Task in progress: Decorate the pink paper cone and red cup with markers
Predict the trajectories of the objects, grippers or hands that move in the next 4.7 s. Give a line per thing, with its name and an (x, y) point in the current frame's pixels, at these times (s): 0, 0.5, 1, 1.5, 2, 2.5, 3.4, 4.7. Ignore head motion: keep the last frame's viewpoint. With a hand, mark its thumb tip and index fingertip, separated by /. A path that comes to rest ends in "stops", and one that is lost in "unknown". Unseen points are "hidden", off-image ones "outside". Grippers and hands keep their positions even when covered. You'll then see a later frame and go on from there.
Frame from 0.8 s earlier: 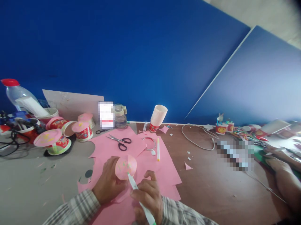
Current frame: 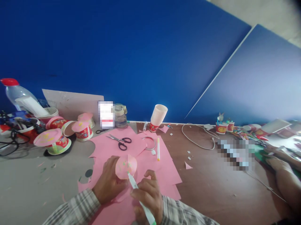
white marker with green end: (142, 199) (146, 197) (146, 195) (145, 196) (145, 199) (147, 194) (149, 169) (147, 193)
left hand: (123, 177)/(127, 164) (125, 176)/(126, 162) (126, 177)/(127, 162) (126, 177)/(127, 162) (124, 176)/(127, 162) (126, 176)/(128, 160) (132, 177)/(127, 160) (126, 176)/(126, 160)
right hand: (134, 206)/(131, 195) (141, 209)/(134, 194) (140, 201)/(135, 189) (139, 203)/(134, 190) (140, 208)/(134, 195) (141, 206)/(137, 189) (142, 175)/(143, 162) (142, 203)/(137, 193)

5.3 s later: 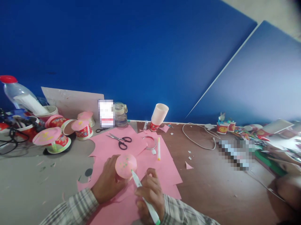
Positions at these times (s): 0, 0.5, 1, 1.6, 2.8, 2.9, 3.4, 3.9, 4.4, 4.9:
left hand: (123, 177)/(127, 162) (123, 176)/(127, 161) (123, 177)/(128, 161) (123, 177)/(127, 161) (122, 177)/(127, 161) (122, 177)/(127, 161) (124, 177)/(127, 162) (129, 180)/(127, 158) (130, 178)/(125, 163) (129, 177)/(126, 164)

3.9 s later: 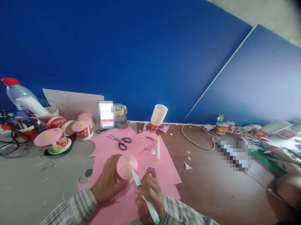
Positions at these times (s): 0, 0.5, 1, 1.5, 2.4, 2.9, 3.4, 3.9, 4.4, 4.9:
right hand: (138, 201)/(133, 192) (138, 202)/(133, 192) (136, 200)/(132, 191) (134, 199)/(130, 190) (133, 200)/(130, 191) (140, 204)/(134, 194) (138, 203)/(133, 193) (136, 200)/(132, 192) (136, 201)/(132, 192) (134, 195)/(132, 191)

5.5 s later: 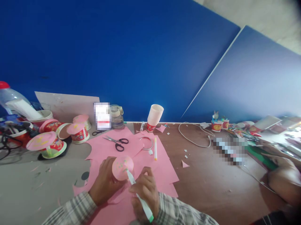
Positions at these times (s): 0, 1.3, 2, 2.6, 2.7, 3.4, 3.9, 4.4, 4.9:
white marker with green end: (139, 195) (140, 191) (143, 190) (140, 198) (139, 200) stops
right hand: (132, 198)/(129, 190) (133, 191)/(130, 189) (136, 193)/(132, 186) (135, 208)/(130, 198) (134, 209)/(129, 200) (130, 196)/(129, 201) (127, 198)/(127, 198) (126, 197)/(125, 197) (129, 195)/(128, 198)

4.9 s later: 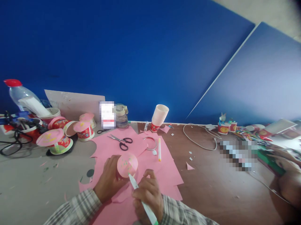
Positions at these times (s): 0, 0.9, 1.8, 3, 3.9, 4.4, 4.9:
right hand: (133, 195)/(132, 197) (132, 197)/(131, 198) (133, 197)/(132, 198) (133, 196)/(132, 197) (135, 195)/(134, 195) (136, 194)/(135, 197) (137, 191)/(136, 196)

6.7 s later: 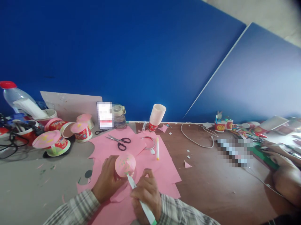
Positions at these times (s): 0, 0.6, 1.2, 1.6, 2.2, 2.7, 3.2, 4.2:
white marker with green end: (141, 200) (144, 200) (149, 178) (147, 176) (147, 172) (146, 170) (145, 168) (143, 179)
left hand: (130, 176)/(125, 160) (129, 176)/(125, 162) (129, 175)/(126, 159) (128, 175)/(127, 159) (128, 174)/(121, 158) (127, 172)/(123, 159) stops
right hand: (132, 194)/(131, 197) (134, 200)/(133, 198) (140, 184)/(142, 171) (140, 183)/(142, 169) (140, 177)/(140, 167) (140, 174)/(143, 159) (133, 181)/(138, 165) (134, 182)/(131, 182)

